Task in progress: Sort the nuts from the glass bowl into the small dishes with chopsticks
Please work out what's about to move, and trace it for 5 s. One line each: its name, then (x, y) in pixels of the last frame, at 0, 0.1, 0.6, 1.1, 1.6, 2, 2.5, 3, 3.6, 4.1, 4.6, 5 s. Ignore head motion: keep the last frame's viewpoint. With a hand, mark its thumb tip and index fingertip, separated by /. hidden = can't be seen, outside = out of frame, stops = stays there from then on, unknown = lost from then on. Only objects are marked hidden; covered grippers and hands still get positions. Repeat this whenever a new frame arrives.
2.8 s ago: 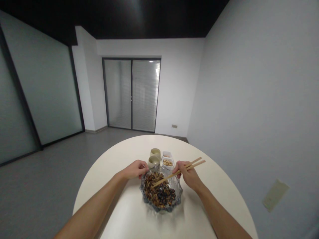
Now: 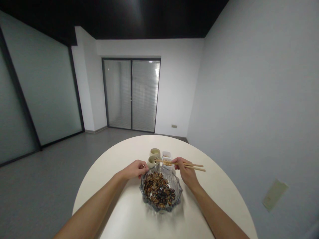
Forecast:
wooden chopsticks: (180, 165) (180, 165) (184, 164) (179, 169) (175, 170) (173, 173) (178, 169) (181, 165) (178, 165) (178, 165) (181, 167) (179, 170)
right hand: (177, 157)/(171, 163) (177, 157)/(171, 163) (183, 155)/(176, 163) (179, 160)/(172, 170) (174, 162)/(168, 172) (172, 164)/(166, 175) (176, 161)/(169, 170) (178, 157)/(171, 163) (175, 158)/(169, 164) (175, 158)/(169, 163) (182, 157)/(173, 168) (180, 159)/(172, 172)

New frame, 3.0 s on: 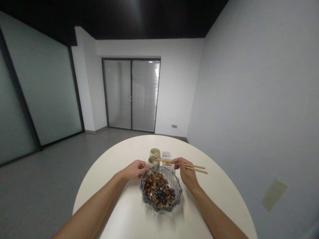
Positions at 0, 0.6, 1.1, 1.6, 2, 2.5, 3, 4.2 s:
wooden chopsticks: (181, 165) (179, 165) (178, 165) (181, 167) (179, 170) (179, 171) (182, 172) (179, 171)
right hand: (178, 157)/(171, 163) (175, 158)/(169, 164) (175, 158)/(169, 163) (182, 157)/(173, 168) (180, 159)/(172, 172) (181, 158)/(175, 172) (185, 157)/(181, 173) (180, 158)/(176, 171)

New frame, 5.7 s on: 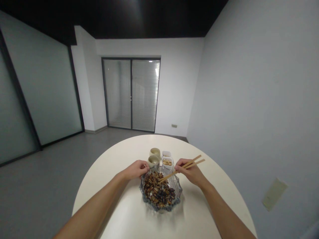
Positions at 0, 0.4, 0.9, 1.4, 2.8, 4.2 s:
wooden chopsticks: (181, 169) (180, 171) (187, 163) (174, 148) (180, 161) (180, 158)
right hand: (173, 167)/(175, 170) (174, 166)/(173, 169) (178, 159)/(176, 160) (167, 144)/(166, 145) (175, 156)/(176, 162) (175, 152)/(174, 154)

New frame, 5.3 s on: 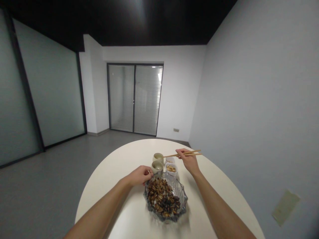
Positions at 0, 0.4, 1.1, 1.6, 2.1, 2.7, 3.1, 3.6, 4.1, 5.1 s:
wooden chopsticks: (182, 154) (188, 167) (185, 175) (187, 174) (190, 167) (187, 169) (190, 172) (189, 174) (189, 174) (191, 170)
right hand: (176, 150)/(176, 152) (182, 161)/(182, 165) (179, 170)/(183, 176) (183, 164)/(184, 175) (188, 159)/(185, 168) (182, 162)/(180, 171) (189, 161)/(186, 173) (192, 161)/(186, 174) (191, 160)/(185, 173) (191, 162)/(182, 169)

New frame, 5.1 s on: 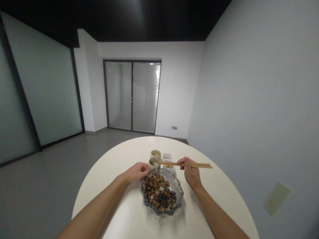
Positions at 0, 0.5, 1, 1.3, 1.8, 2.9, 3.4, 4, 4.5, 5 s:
wooden chopsticks: (185, 165) (187, 163) (182, 164) (181, 166) (178, 167) (180, 166) (181, 164) (185, 162) (182, 167) (180, 168)
glass bowl of mixed nuts: (162, 193) (163, 194) (161, 201) (160, 208) (160, 209) (159, 209) (159, 209) (159, 201) (160, 193) (160, 192)
small tan nut: (160, 163) (160, 167) (159, 171) (159, 173) (159, 173) (160, 174) hidden hidden hidden hidden
left hand: (152, 172)/(148, 175) (151, 174)/(146, 179) (149, 180)/(152, 182) (149, 183)/(154, 183) (150, 184)/(155, 184) (150, 184)/(155, 184) (151, 184)/(155, 185) (150, 178)/(151, 180) (150, 174)/(150, 175) (150, 174)/(150, 176)
right hand: (186, 157)/(177, 164) (188, 155)/(179, 163) (176, 161)/(178, 167) (173, 165)/(176, 168) (170, 167)/(174, 169) (173, 164)/(173, 161) (173, 161)/(174, 158) (180, 158)/(182, 159) (175, 164)/(177, 169) (172, 162)/(174, 173)

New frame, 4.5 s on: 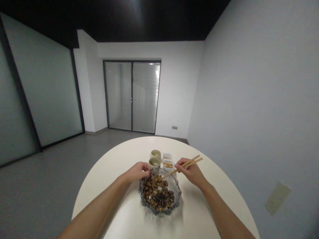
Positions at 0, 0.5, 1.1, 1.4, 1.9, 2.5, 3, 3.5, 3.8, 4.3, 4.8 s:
wooden chopsticks: (182, 167) (179, 168) (190, 171) (187, 173) (185, 173) (187, 171) (187, 170) (186, 166) (181, 164) (187, 168) (178, 174)
right hand: (174, 164)/(177, 169) (172, 162)/(174, 173) (185, 159)/(185, 172) (182, 161)/(183, 173) (183, 160)/(183, 171) (179, 165)/(186, 172) (180, 163)/(184, 173) (179, 158)/(179, 167) (172, 158)/(172, 166) (179, 161)/(181, 171) (170, 170)/(174, 179)

